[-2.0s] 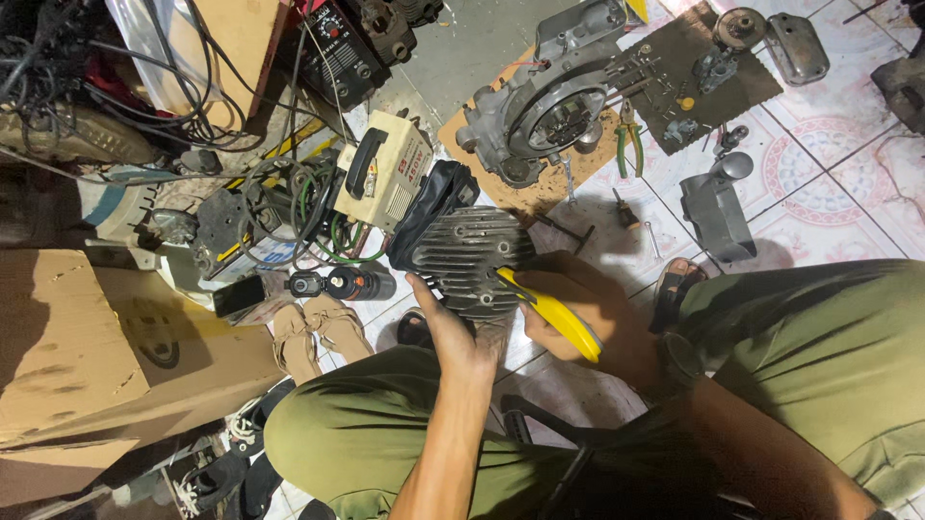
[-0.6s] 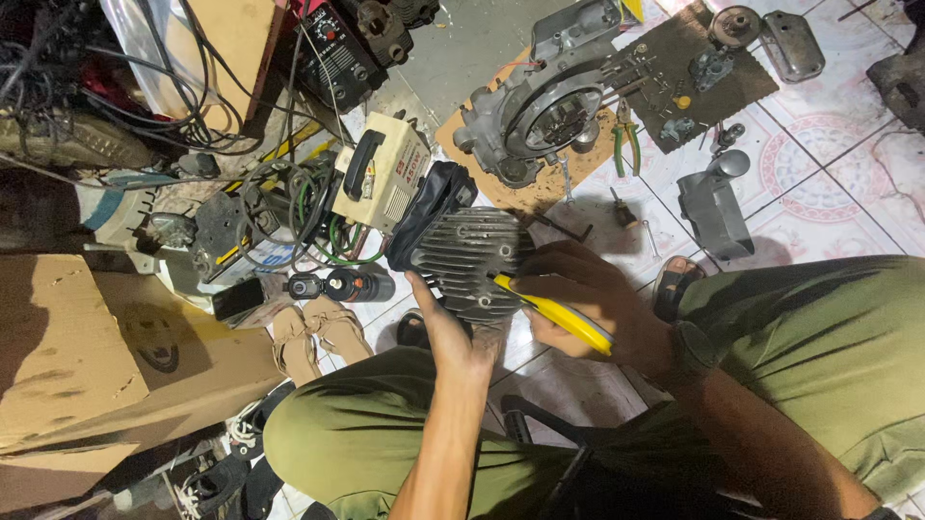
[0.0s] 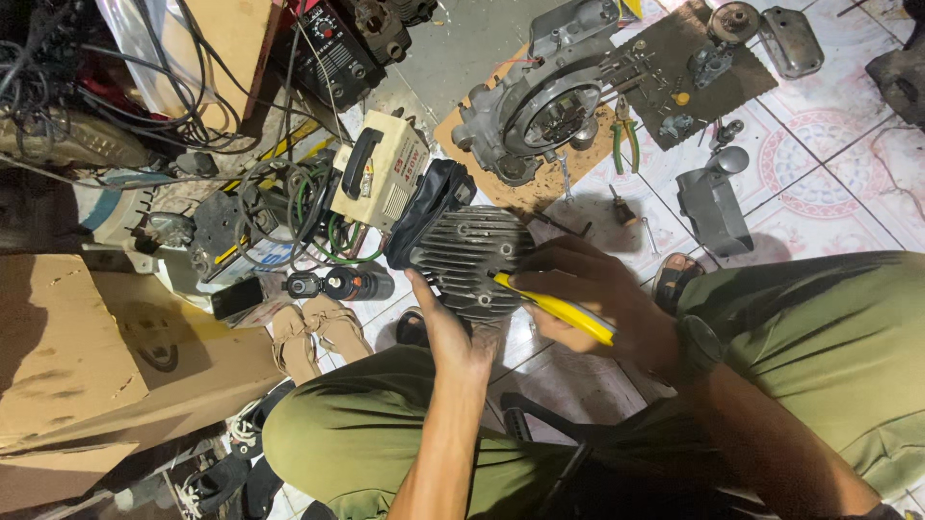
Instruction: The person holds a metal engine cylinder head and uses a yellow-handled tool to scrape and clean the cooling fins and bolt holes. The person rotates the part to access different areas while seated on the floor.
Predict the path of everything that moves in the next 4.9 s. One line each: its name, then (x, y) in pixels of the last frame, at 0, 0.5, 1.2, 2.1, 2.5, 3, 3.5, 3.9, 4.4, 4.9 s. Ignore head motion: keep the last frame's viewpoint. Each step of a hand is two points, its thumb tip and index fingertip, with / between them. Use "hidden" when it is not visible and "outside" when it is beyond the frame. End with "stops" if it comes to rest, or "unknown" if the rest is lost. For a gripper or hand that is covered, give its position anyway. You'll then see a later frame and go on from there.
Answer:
yellow utility knife: (559, 311) (552, 315) (550, 321) (552, 324) stops
left hand: (408, 264)/(467, 251) (406, 269)/(460, 251) (408, 274)/(451, 254) (405, 284)/(448, 254) (407, 283)/(448, 255) (406, 282)/(434, 267) (401, 277)/(429, 272) (399, 275)/(421, 279) (400, 283)/(434, 262) (401, 285)/(438, 265)
right hand: (549, 319)/(512, 289) (518, 314)/(513, 286) (506, 322)/(509, 294) (532, 308)/(514, 302) (530, 309)/(512, 302) stops

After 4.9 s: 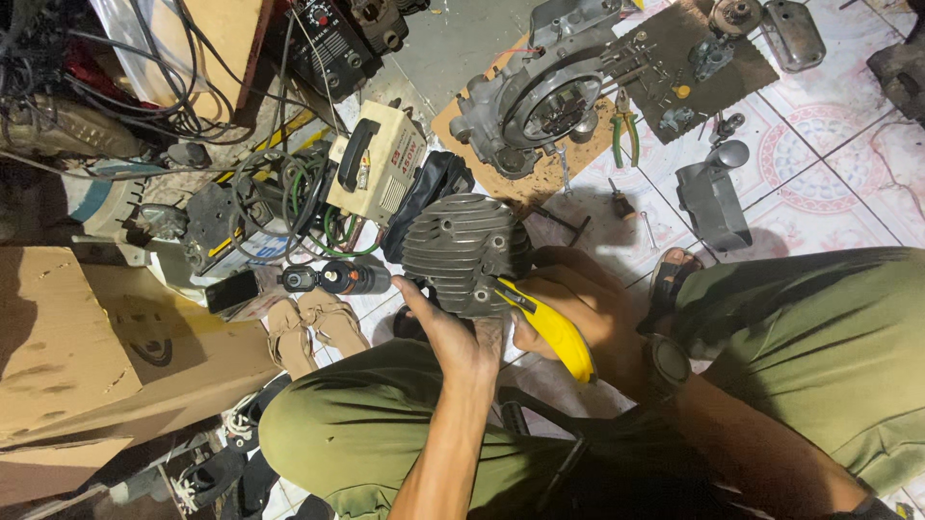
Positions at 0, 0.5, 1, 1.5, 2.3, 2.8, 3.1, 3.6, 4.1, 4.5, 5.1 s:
left hand: (399, 281)/(436, 260) (398, 273)/(421, 275) (400, 273)/(426, 269) (401, 280)/(435, 258) (400, 289)/(452, 248) (398, 292)/(450, 247) (400, 291)/(455, 247) (400, 278)/(431, 256) (393, 282)/(436, 246) (392, 283)/(431, 246) (397, 277)/(438, 242)
right hand: (527, 311)/(511, 299) (508, 329)/(513, 296) (514, 311)/(513, 294) (493, 329)/(512, 294) (527, 311)/(510, 294) (519, 327)/(509, 298) (529, 313)/(510, 297) (499, 332)/(510, 298) (507, 316)/(516, 293) (509, 322)/(517, 293) (513, 311)/(523, 282)

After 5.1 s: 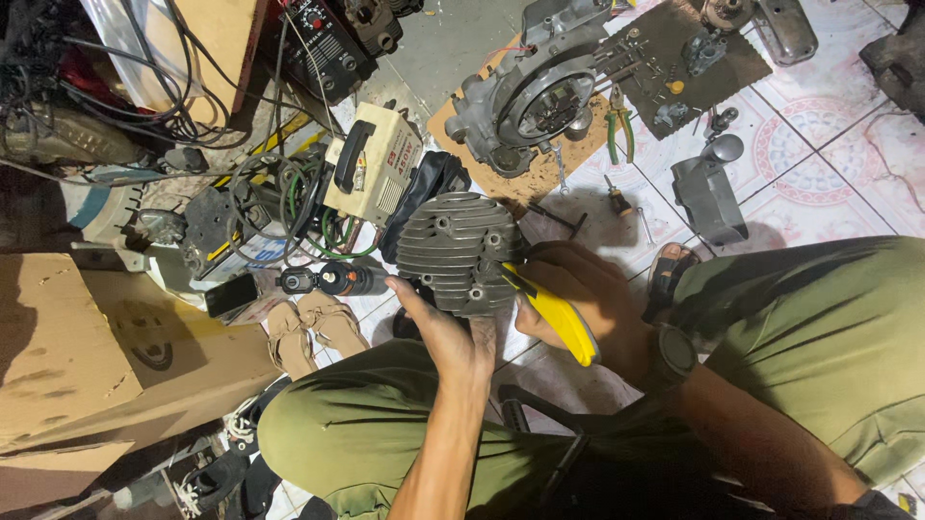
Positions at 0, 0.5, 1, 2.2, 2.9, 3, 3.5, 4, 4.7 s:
left hand: (392, 274)/(432, 239) (393, 270)/(433, 245) (399, 277)/(428, 255) (396, 274)/(420, 274) (395, 270)/(415, 276) (394, 265)/(410, 285) (392, 268)/(405, 288) (394, 275)/(424, 248) (391, 263)/(413, 269)
right hand: (506, 305)/(517, 277) (511, 310)/(517, 273) (507, 307)/(521, 273) (511, 318)/(522, 275) (513, 307)/(522, 274) (510, 304)/(522, 274) (510, 299)/(519, 276) (513, 303)/(520, 281) (529, 294)/(521, 282)

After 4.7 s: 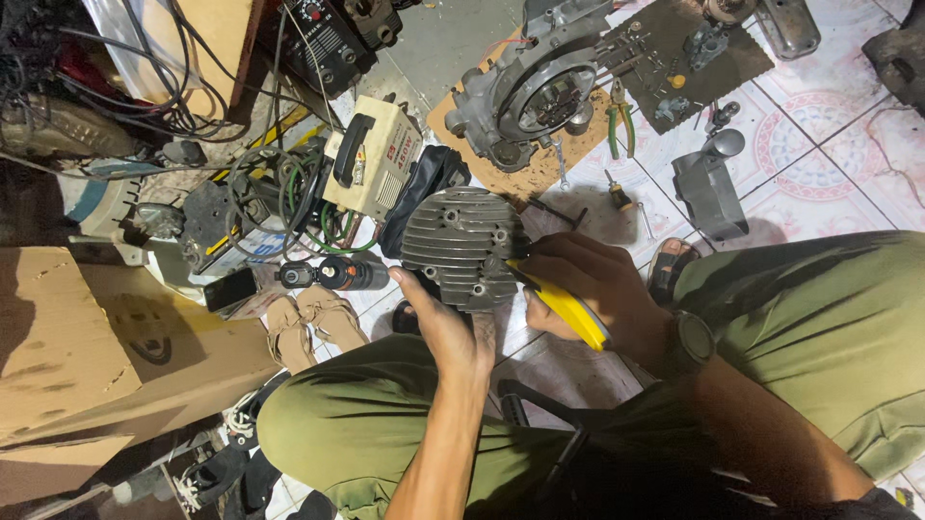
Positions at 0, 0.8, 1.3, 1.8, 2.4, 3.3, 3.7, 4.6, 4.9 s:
left hand: (391, 257)/(413, 264) (394, 266)/(420, 245) (392, 272)/(424, 240) (390, 278)/(431, 241) (398, 273)/(427, 250) (404, 275)/(445, 249) (404, 275)/(439, 255) (399, 273)/(447, 249) (401, 273)/(453, 245)
right hand: (530, 288)/(521, 276) (513, 296)/(519, 272) (504, 297)/(517, 264) (510, 313)/(518, 284) (509, 300)/(516, 282) (519, 287)/(523, 273) stops

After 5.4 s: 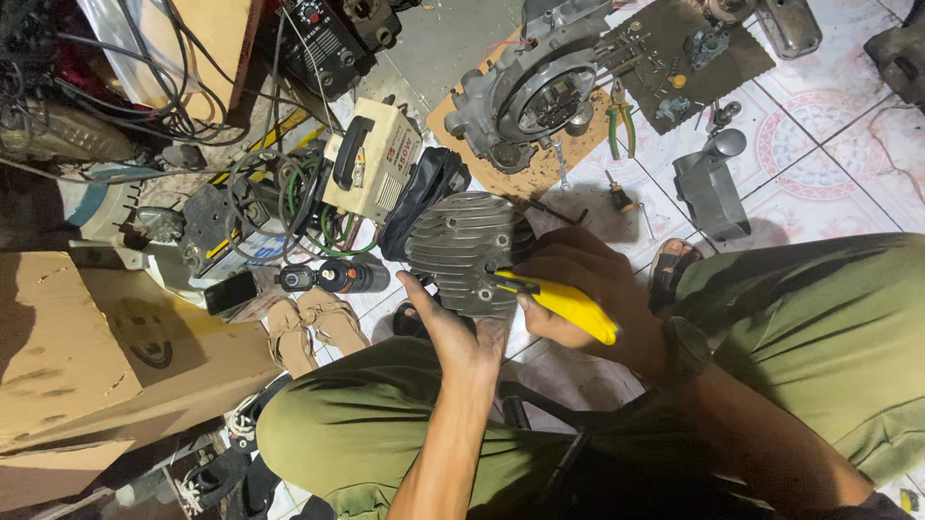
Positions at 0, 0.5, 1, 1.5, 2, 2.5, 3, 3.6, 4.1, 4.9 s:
left hand: (405, 273)/(458, 244) (404, 273)/(456, 243) (404, 270)/(457, 242) (409, 257)/(464, 238) (411, 253)/(468, 239) stops
right hand: (519, 295)/(519, 282) (524, 293)/(525, 283) (524, 295)/(522, 284) (539, 296)/(525, 292) stops

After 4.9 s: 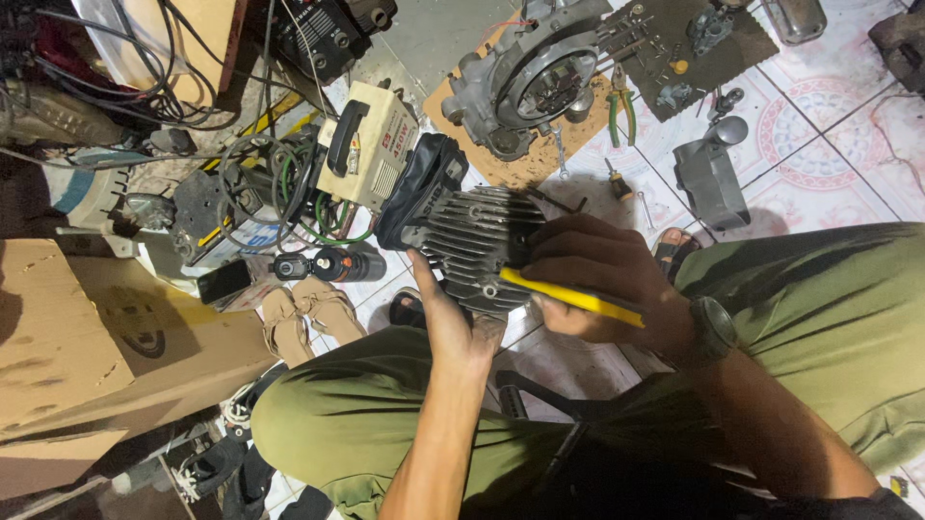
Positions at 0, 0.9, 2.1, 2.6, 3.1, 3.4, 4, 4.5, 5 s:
left hand: (411, 244)/(473, 229) (406, 242)/(473, 228) (405, 248)/(469, 231) (403, 249)/(463, 232) (401, 247)/(460, 231) (405, 249)/(465, 233) (401, 249)/(446, 240) (405, 241)/(435, 252) (403, 242)/(428, 263)

